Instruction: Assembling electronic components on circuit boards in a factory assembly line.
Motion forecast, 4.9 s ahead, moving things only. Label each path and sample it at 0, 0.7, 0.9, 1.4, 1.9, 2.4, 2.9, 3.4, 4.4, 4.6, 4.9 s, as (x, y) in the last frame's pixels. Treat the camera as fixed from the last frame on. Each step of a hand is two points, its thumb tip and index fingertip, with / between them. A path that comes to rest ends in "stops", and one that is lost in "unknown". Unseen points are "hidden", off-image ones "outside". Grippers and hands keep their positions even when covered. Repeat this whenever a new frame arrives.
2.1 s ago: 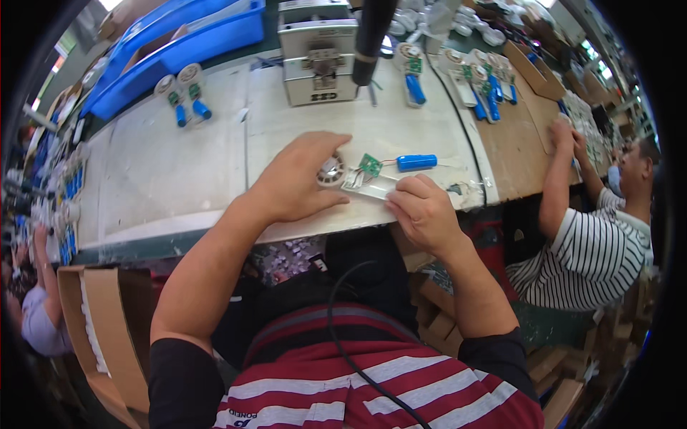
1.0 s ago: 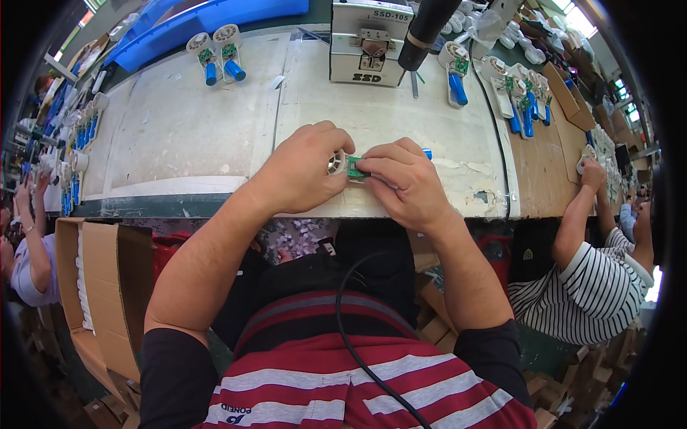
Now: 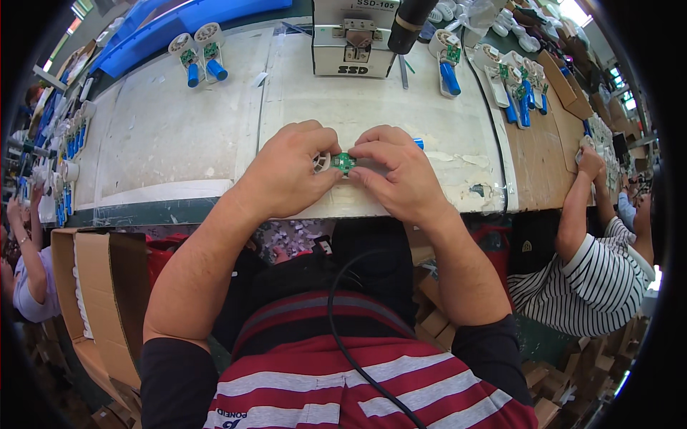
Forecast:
black electric screwdriver: (412, 17) (412, 17) (412, 17) (412, 17) (412, 17) (412, 17) (412, 17) outside outside stops
left hand: (334, 173)/(331, 155) (334, 175)/(328, 157) (333, 175)/(329, 157) (330, 179)/(329, 158) (330, 183)/(333, 157) (334, 181)/(332, 161) (333, 181)/(331, 161) (346, 181)/(341, 162) (336, 184)/(331, 164) stops
right hand: (355, 173)/(355, 157) (355, 171)/(351, 153) (355, 178)/(343, 161) (355, 184)/(341, 162) (356, 188)/(339, 166) (355, 185)/(349, 161) (427, 33)/(461, 9) (417, 4)/outside outside stops

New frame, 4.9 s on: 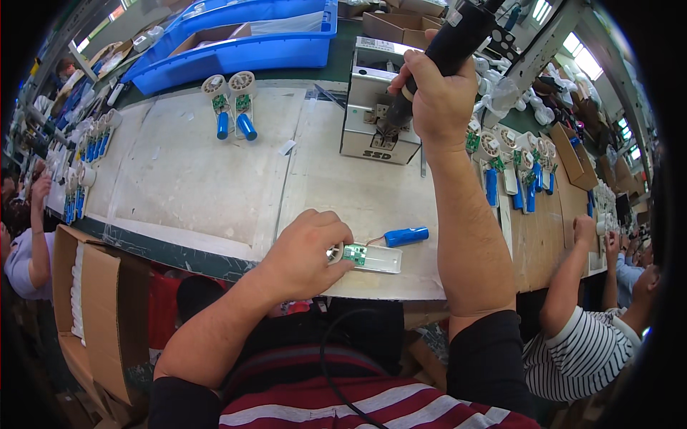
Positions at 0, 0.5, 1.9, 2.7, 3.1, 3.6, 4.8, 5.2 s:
black electric screwdriver: (447, 55) (447, 56) (471, 183) (458, 185) (455, 181) (461, 55) (446, 52) (445, 53)
right hand: (409, 50)/(420, 35) (407, 56)/(418, 36) (415, 189)/(433, 135) (393, 202)/(411, 146) (388, 202)/(405, 147) (426, 46)/(440, 30) (407, 53)/(421, 37) (407, 55)/(422, 39)

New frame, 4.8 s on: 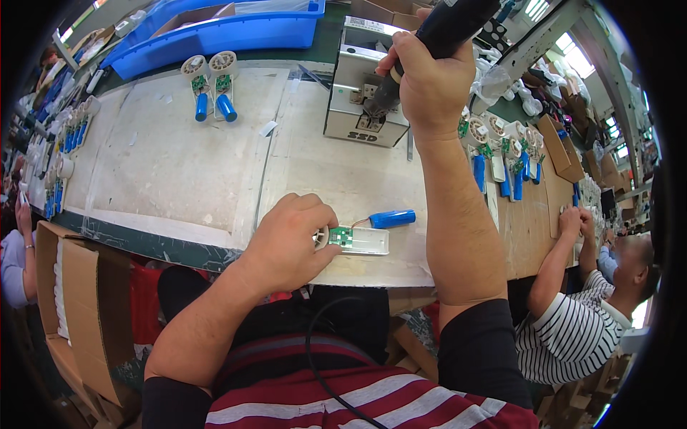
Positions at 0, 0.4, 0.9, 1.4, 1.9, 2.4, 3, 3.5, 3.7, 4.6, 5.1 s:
white mini fan housing with circuit board and blue battery: (343, 238) (343, 238) (343, 238) (341, 237) (345, 233) (338, 232) (333, 231) (271, 148) (250, 104) (255, 80) (255, 80)
white mini fan housing with circuit board and blue battery: (480, 153) (480, 153) (480, 153) (480, 153) (480, 153) (480, 153) (480, 153) (480, 153) (480, 153) (407, 239) (351, 246)
black electric screwdriver: (440, 34) (439, 35) (437, 38) (427, 32) (478, 184) (436, 214) (440, 217) (509, 123) (450, 90) stops
left hand: (332, 248)/(330, 229) (332, 248)/(330, 230) (332, 248)/(329, 230) (331, 247)/(328, 229) (327, 247)/(328, 223) (328, 243)/(330, 223) (324, 241)/(325, 220) (251, 130)/(267, 126) (237, 88)/(254, 85) (341, 239)/(372, 195) (327, 236)/(341, 206)
right hand: (400, 31)/(415, 17) (400, 34)/(416, 20) (395, 36)/(411, 19) (385, 39)/(401, 17) (417, 167)/(430, 100) (367, 202)/(387, 132) (365, 205)/(387, 132) (439, 148)/(458, 130) (447, 166)/(464, 140) (411, 251)/(422, 218) (372, 250)/(369, 227)

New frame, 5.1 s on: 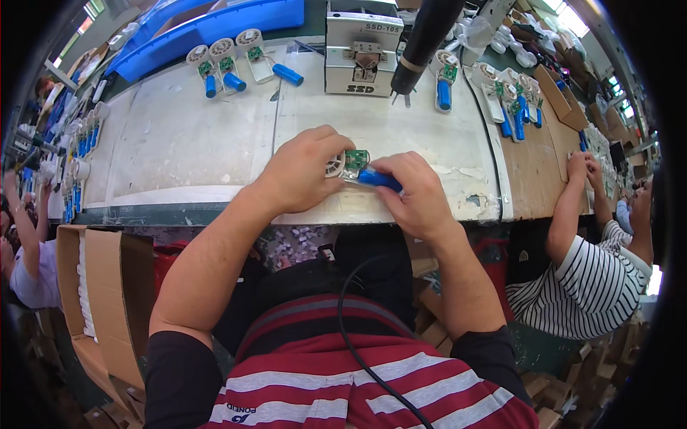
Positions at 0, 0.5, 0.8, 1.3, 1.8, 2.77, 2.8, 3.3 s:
white mini fan housing with circuit board and blue battery: (357, 169) (354, 166) (349, 167) (351, 170) (352, 169) (356, 165) (356, 165) (349, 144)
left hand: (339, 181)/(348, 151) (338, 182)/(347, 155) (339, 180)/(347, 155) (341, 173)/(347, 156) (347, 178)/(348, 161) stops
right hand: (383, 189)/(376, 165) (387, 173)/(381, 147) (376, 166)/(369, 148) (374, 177)/(364, 162) (367, 180)/(364, 167) (361, 188)/(368, 175) (359, 187)/(366, 175) (364, 193)/(353, 174)

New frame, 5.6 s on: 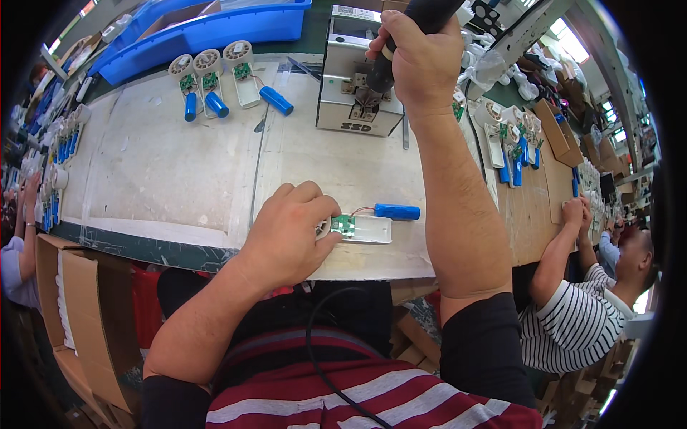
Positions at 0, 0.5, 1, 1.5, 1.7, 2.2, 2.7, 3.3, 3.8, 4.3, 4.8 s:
black electric screwdriver: (419, 24) (407, 25) (397, 23) (468, 100) (461, 135) (453, 146) (474, 129) (427, 23) (415, 28) (408, 23) (461, 76)
right hand: (389, 11)/(402, 1) (377, 11)/outside (373, 13)/outside (416, 101)/(434, 59) (396, 146)/(417, 92) (379, 167)/(400, 111) (397, 141)/(417, 85) (395, 13)/(408, 0) (383, 21)/(397, 1) (379, 21)/outside (401, 93)/(421, 57)

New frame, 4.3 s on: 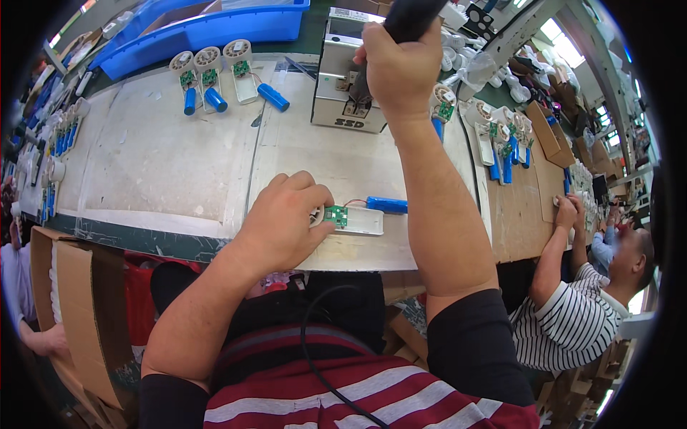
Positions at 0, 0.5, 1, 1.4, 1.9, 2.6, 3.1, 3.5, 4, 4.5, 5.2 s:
white mini fan housing with circuit board and blue battery: (338, 218) (340, 211) (340, 211) (339, 212) (335, 209) (172, 165) (153, 98) stops
white mini fan housing with circuit board and blue battery: (441, 114) (441, 114) (441, 114) (441, 114) (441, 114) (441, 114) (441, 114) (440, 185) (333, 249) (322, 244) (327, 244)
black electric screwdriver: (401, 27) (451, 73) (456, 132) (446, 131) (428, 133) (496, 95) (419, 41) stops
left hand: (324, 225)/(324, 207) (323, 227)/(323, 204) (321, 228)/(327, 202) (322, 228)/(327, 201) (324, 224)/(328, 196) (152, 161)/(163, 138) (133, 87)/(151, 64) (155, 151)/(168, 119) (303, 230)/(329, 202) (290, 226)/(315, 203) (307, 223)/(318, 206)
right hand: (373, 23)/(392, 0) (392, 88)/(412, 56) (373, 167)/(397, 111) (361, 170)/(383, 114) (337, 187)/(361, 129) (431, 141)/(451, 112) (428, 142)/(461, 134) (432, 207)/(442, 188) (381, 236)/(377, 215) (341, 228)/(349, 201) (341, 227)/(340, 204)

